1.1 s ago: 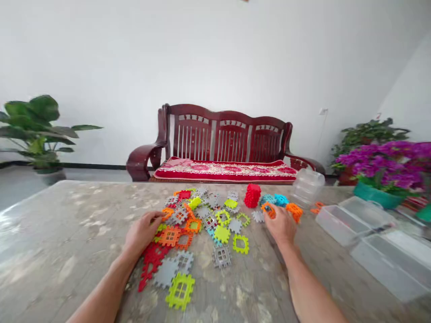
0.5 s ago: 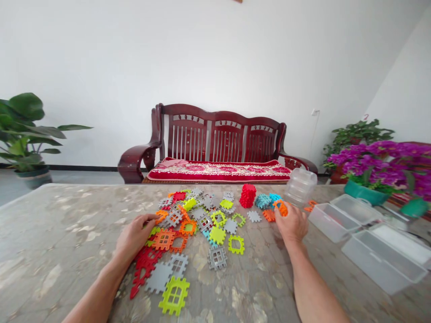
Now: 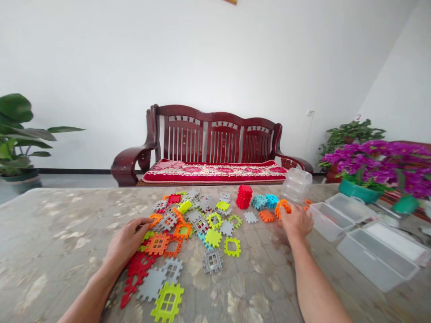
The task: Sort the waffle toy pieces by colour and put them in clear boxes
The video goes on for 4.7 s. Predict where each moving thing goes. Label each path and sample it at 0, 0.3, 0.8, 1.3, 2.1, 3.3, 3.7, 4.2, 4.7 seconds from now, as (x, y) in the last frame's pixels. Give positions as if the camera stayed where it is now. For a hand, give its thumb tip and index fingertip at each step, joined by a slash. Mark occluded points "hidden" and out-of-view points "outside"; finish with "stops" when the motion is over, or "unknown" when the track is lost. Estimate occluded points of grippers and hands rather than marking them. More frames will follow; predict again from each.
solid grey waffle piece: (227, 228) (227, 228) (227, 228) (226, 228) (251, 214) stops
right hand: (284, 207)/(288, 203) (282, 205)/(284, 201) (233, 222)/(230, 218) (226, 234)/(223, 219) (258, 213)/(254, 207) (229, 219)/(224, 209) (228, 221)/(222, 217) (227, 219)/(225, 216) (232, 213)/(228, 211)

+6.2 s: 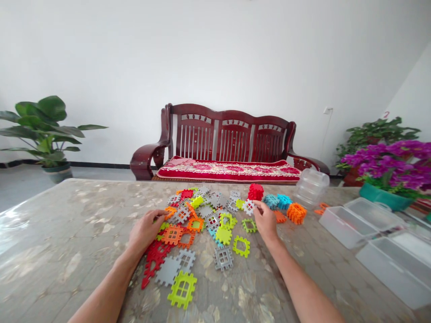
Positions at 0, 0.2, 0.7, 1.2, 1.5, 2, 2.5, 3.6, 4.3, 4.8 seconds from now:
grey window waffle piece: (249, 207) (260, 206) (260, 213) (259, 213) (261, 214) (261, 214) (261, 214) (261, 214) (261, 214) hidden
grey lattice waffle piece: hidden hidden hidden hidden hidden hidden (224, 212) (235, 221) (240, 216) (261, 211)
right hand: (255, 208)/(251, 203) (268, 206)/(264, 201) (262, 211)/(263, 206) (258, 216)/(263, 206) (259, 216)/(262, 206) (230, 216)/(225, 210) (232, 215)/(227, 212) (239, 227)/(238, 212) (243, 223)/(242, 206) (263, 214)/(268, 200)

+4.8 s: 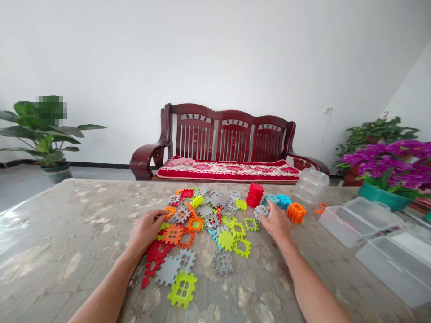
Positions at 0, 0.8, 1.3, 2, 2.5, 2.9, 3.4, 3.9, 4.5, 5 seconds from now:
grey square waffle piece: hidden hidden hidden hidden (237, 218) (241, 217) (242, 217) (240, 219) (263, 208) (260, 210)
solid lime green waffle piece: (226, 240) (226, 240) (226, 240) (224, 238) (229, 222) (231, 226) (228, 234) stops
right hand: (263, 214)/(267, 200) (259, 216)/(265, 206) (254, 212)/(257, 203) (229, 243)/(218, 225) (230, 225)/(228, 216) (239, 213)/(239, 208) (240, 222)/(240, 211) (239, 225)/(237, 214) (263, 213)/(260, 196) (258, 212)/(263, 202)

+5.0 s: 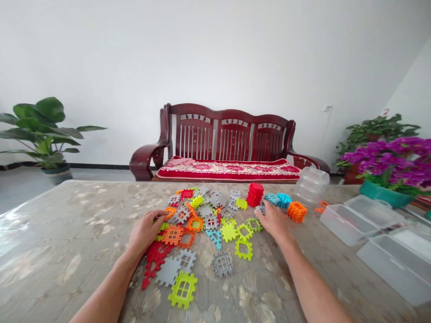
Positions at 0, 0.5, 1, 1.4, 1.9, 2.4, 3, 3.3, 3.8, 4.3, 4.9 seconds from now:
lime green window waffle piece: (182, 290) (182, 290) (182, 290) (182, 290) (182, 290) (182, 290) (183, 290) (202, 265) (210, 259) stops
solid grey waffle piece: (168, 271) (168, 271) (168, 271) (168, 271) (168, 271) (168, 271) (168, 271) (185, 253) (189, 254) stops
grey arched window waffle piece: (222, 264) (222, 264) (222, 264) (222, 264) (222, 264) (219, 266) (222, 248) stops
right hand: (258, 211)/(263, 201) (262, 216)/(262, 203) (257, 217)/(259, 204) (258, 214)/(261, 202) (238, 221)/(233, 212) (213, 278)/(210, 226) outside/(168, 286) (198, 280)/(187, 271) (244, 215)/(239, 218) (238, 218)/(238, 225) (240, 218)/(238, 223)

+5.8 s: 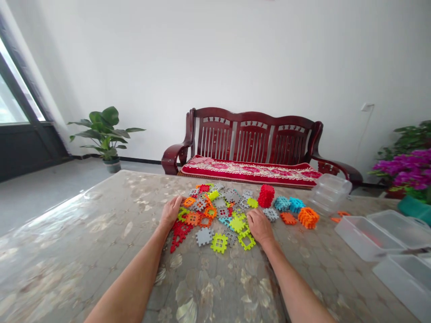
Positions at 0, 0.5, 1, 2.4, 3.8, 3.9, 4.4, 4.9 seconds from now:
left hand: (182, 197)/(188, 202) (183, 200)/(187, 202) (183, 201)/(186, 201) (184, 201)/(187, 201) (174, 205)/(176, 202) stops
right hand: (250, 215)/(247, 219) (250, 215)/(247, 218) (249, 216)/(246, 217) (249, 217)/(244, 216) (214, 217)/(208, 214) (212, 218)/(206, 217) (214, 217)/(207, 216) (219, 210)/(215, 202)

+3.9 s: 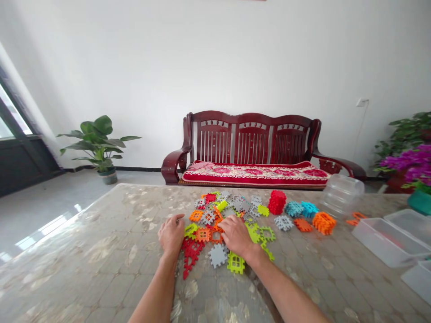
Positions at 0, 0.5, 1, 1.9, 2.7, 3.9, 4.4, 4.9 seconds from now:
orange open frame waffle piece: (218, 225) (218, 224) (222, 222) (250, 222) (254, 222) (324, 218) stops
right hand: (223, 232)/(217, 231) (225, 230)/(218, 230) (231, 223)/(225, 213) (249, 224)/(254, 215) (257, 226)/(254, 212) (321, 217)/(331, 208) (289, 219)/(284, 213) (225, 222)/(224, 212)

